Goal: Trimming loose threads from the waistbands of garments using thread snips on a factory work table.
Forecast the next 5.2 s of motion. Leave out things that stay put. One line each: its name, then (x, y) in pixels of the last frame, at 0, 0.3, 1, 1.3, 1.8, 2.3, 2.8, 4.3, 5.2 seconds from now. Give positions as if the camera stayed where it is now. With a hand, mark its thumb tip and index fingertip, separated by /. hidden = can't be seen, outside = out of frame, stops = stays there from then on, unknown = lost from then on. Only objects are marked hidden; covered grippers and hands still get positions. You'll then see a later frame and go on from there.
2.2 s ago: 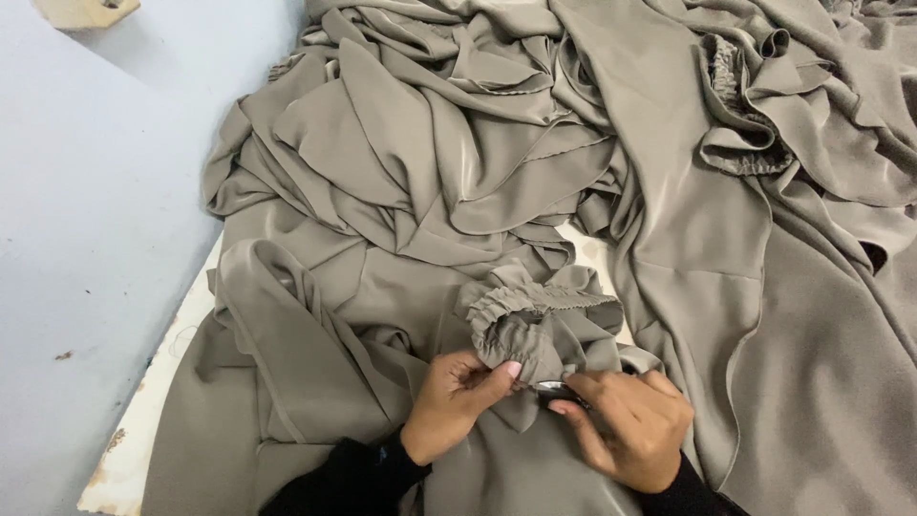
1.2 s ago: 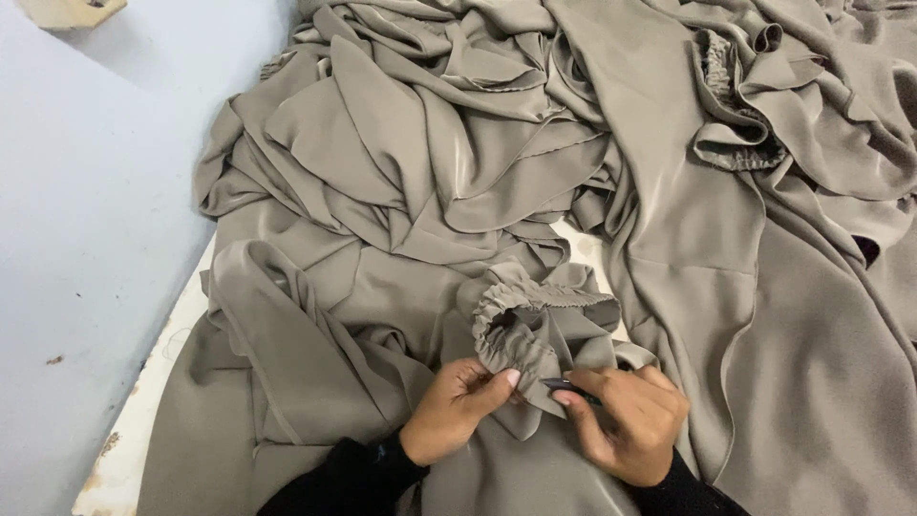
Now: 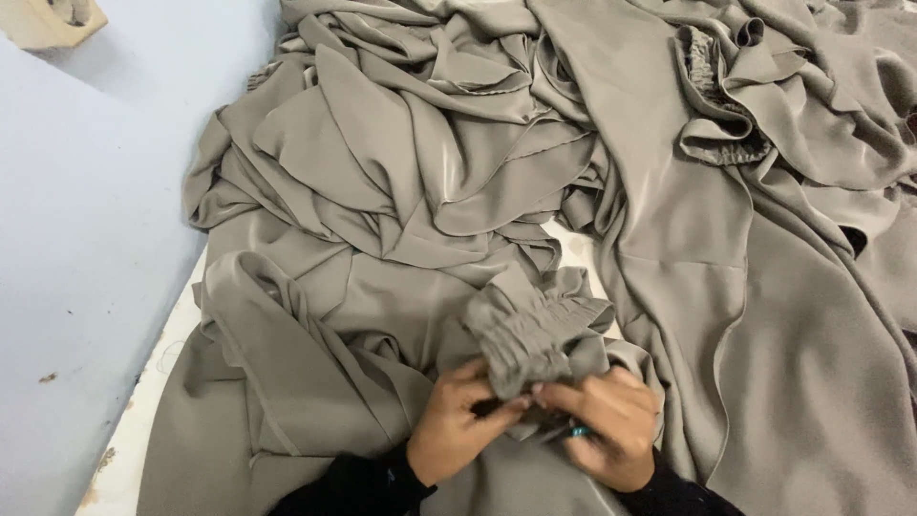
taupe garment with elastic waistband: (533, 358) (528, 362) (525, 376) (522, 388) (534, 385) (528, 371) (525, 364) (525, 375) (525, 362)
black and teal thread snips: (576, 429) (588, 433) (579, 373) (674, 341) (678, 328) (553, 371) (536, 379) (622, 376) (572, 412)
left hand: (530, 401)/(532, 390) (514, 387)/(507, 393) (479, 374)/(499, 373) (417, 361)/(436, 338) (487, 393)/(486, 344) (496, 383)/(486, 340) (499, 383)/(487, 341) (488, 393)/(485, 351) (507, 388)/(513, 353)
right hand: (564, 411)/(539, 389) (547, 398)/(553, 394) (566, 379)/(579, 306) (640, 335)/(630, 332) (644, 340)/(642, 320) (551, 378)/(565, 356) (552, 380)/(544, 368) (578, 366)/(615, 334) (554, 386)/(524, 374)

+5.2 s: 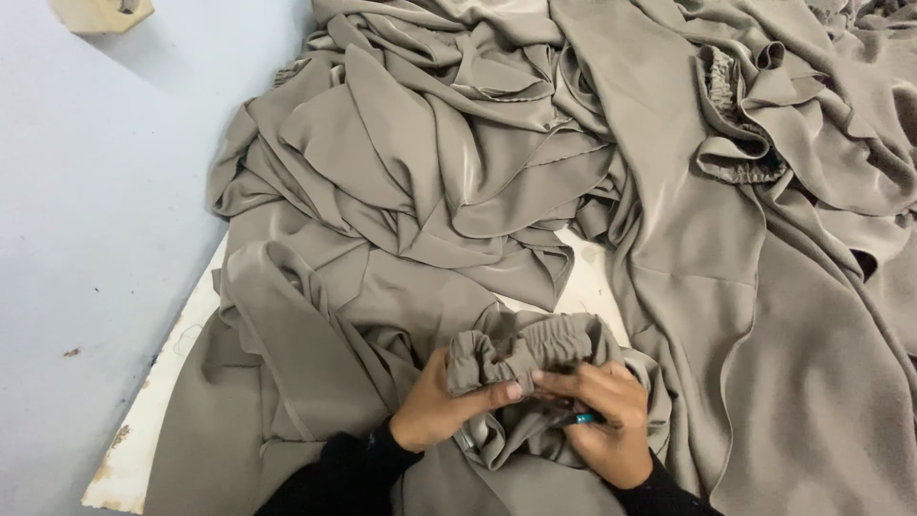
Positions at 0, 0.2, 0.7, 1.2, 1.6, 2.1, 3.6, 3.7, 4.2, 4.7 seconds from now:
taupe garment with elastic waistband: (537, 365) (532, 382) (523, 378) (527, 369) (526, 375) (521, 367) (523, 369) (525, 369) (520, 369) (516, 371)
black and teal thread snips: (582, 417) (586, 419) (589, 395) (543, 385) (577, 420) (602, 410) (569, 404) (562, 427) (616, 481) (556, 390)
left hand: (520, 390)/(526, 356) (516, 380)/(502, 382) (502, 364)/(506, 365) (512, 373)/(514, 375) (511, 370)/(514, 364) (492, 351)/(500, 337) (506, 362)/(514, 351) (509, 366)/(517, 355) (498, 362)/(501, 357) (490, 354)/(503, 338)
right hand: (565, 391)/(536, 377) (534, 426)/(540, 422) (565, 400)/(579, 376) (544, 394)/(550, 372) (530, 436)/(566, 377) (580, 444)/(585, 391) (533, 410)/(565, 373) (531, 413)/(546, 374) (598, 500)/(590, 507) (569, 393)/(566, 380)

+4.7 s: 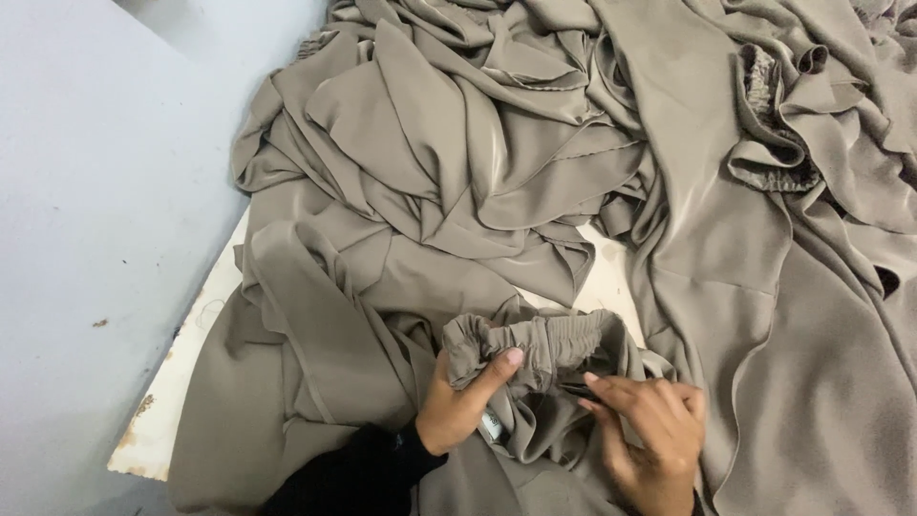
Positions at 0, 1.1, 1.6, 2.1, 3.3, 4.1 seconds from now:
taupe garment with elastic waistband: (542, 370) (552, 378) (554, 375) (550, 372) (563, 392) (565, 398)
black and teal thread snips: (579, 390) (609, 513) (581, 418) (569, 409) (630, 420) (637, 412)
left hand: (517, 352)/(529, 336) (532, 371)/(521, 362) (542, 380)/(531, 366) (544, 384)/(525, 364) (542, 398)/(530, 381) (545, 401)/(530, 380)
right hand: (591, 394)/(589, 382) (575, 487)/(551, 452) (586, 431)/(605, 421) (575, 416)/(592, 412) (596, 412)/(618, 410) (592, 410)/(608, 401)

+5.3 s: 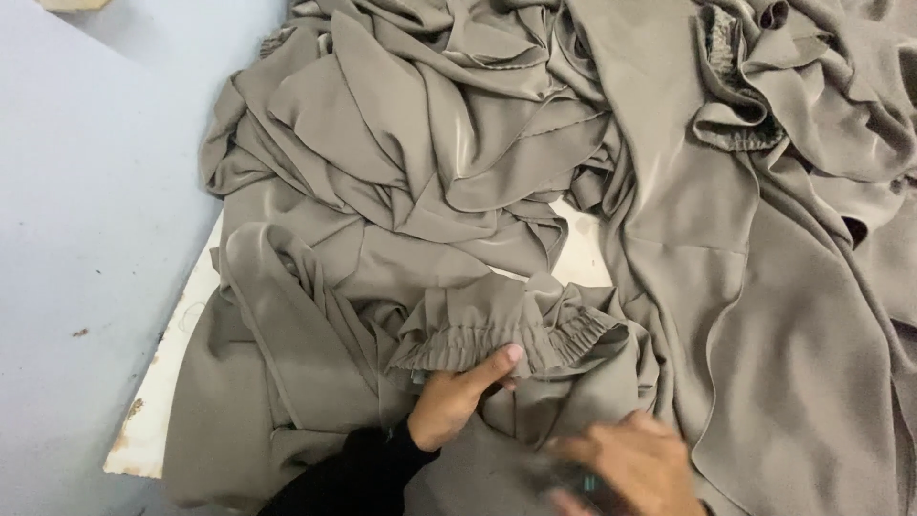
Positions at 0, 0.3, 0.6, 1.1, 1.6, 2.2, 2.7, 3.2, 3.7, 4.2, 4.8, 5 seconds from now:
black and teal thread snips: (585, 482) (555, 401) (550, 399) (546, 403) (547, 406) (600, 466) (543, 400) (542, 401) (559, 376) (552, 382) (563, 404) (589, 405)
left hand: (516, 351)/(504, 370) (523, 366)/(512, 313) (519, 366)/(514, 314) (521, 366)/(519, 315) (523, 367)/(520, 320) (511, 365)/(502, 323) (522, 367)/(512, 400) (521, 369)/(512, 391) (520, 373)/(511, 405) (522, 376)/(522, 353) (508, 347)/(525, 344) (494, 340)/(504, 307)
right hand: (566, 481)/(558, 449) (591, 390)/(567, 385) (564, 390)/(561, 385) (559, 394)/(560, 388) (556, 403)/(562, 390) (555, 480)/(555, 445) (554, 396)/(557, 389) (550, 402)/(556, 388) (559, 384)/(564, 366) (557, 390)/(560, 377) (557, 409)/(537, 395) (547, 382)/(543, 380)

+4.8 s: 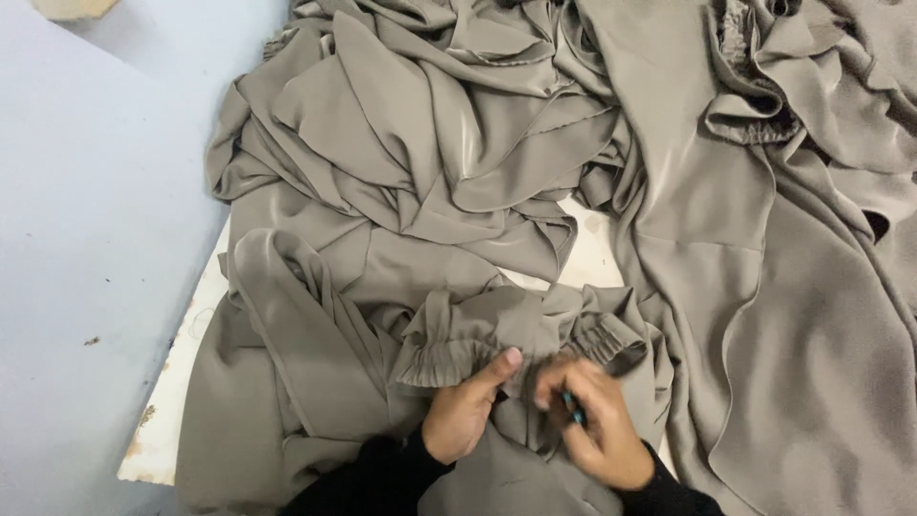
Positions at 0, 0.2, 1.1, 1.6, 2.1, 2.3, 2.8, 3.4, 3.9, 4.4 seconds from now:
black and teal thread snips: (573, 407) (600, 409) (537, 370) (528, 369) (564, 368) (559, 369) (550, 372) (558, 370) (558, 368) (568, 408)
left hand: (517, 349)/(534, 346) (502, 342)/(512, 308) (497, 345)/(501, 309) (498, 349)/(502, 310) (504, 355)/(486, 304) (502, 358)/(475, 305) (505, 356)/(492, 312) (507, 358)/(504, 324) (507, 356)/(510, 329) (523, 372)/(520, 333)
right hand: (567, 413)/(546, 398) (557, 385)/(552, 382) (542, 377)/(544, 361) (536, 372)/(536, 358) (564, 378)/(568, 363) (556, 376)/(563, 362) (547, 378)/(555, 362) (556, 379)/(561, 364) (561, 376)/(564, 369) (573, 410)/(550, 388)

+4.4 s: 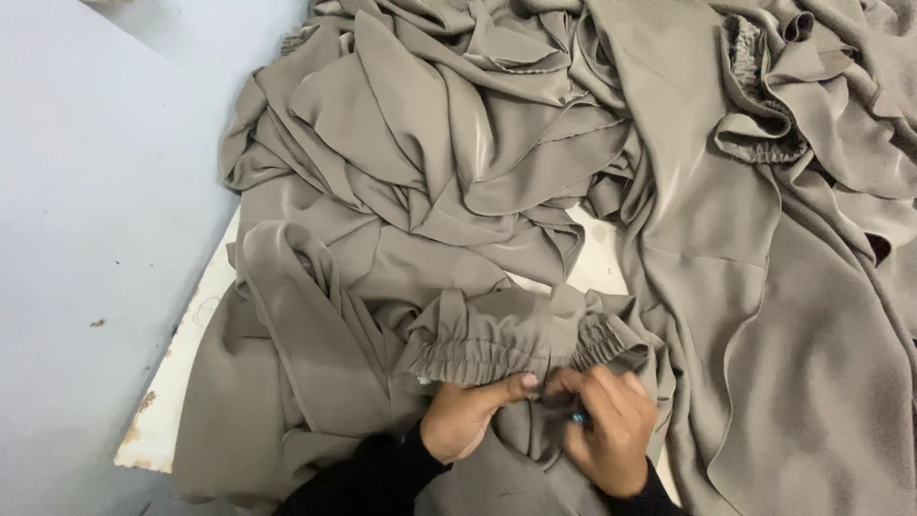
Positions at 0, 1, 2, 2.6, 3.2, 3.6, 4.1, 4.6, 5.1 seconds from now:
black and teal thread snips: (576, 416) (569, 412) (563, 425) (561, 454) (579, 414) (561, 398) (548, 404) (547, 407) (599, 372)
left hand: (531, 378)/(530, 339) (532, 376)/(522, 323) (531, 379)/(535, 343) (524, 369)/(524, 323) (516, 365)/(513, 321) (522, 370)/(505, 311) (520, 369)/(513, 323) (522, 371)/(521, 328) (523, 381)/(530, 430)
right hand: (581, 417)/(558, 395) (561, 401)/(576, 387) (580, 414)/(555, 384) (576, 422)/(541, 392) (566, 403)/(584, 387) (566, 395)/(581, 388) (541, 405)/(566, 398) (544, 406)/(566, 401) (608, 390)/(566, 348)

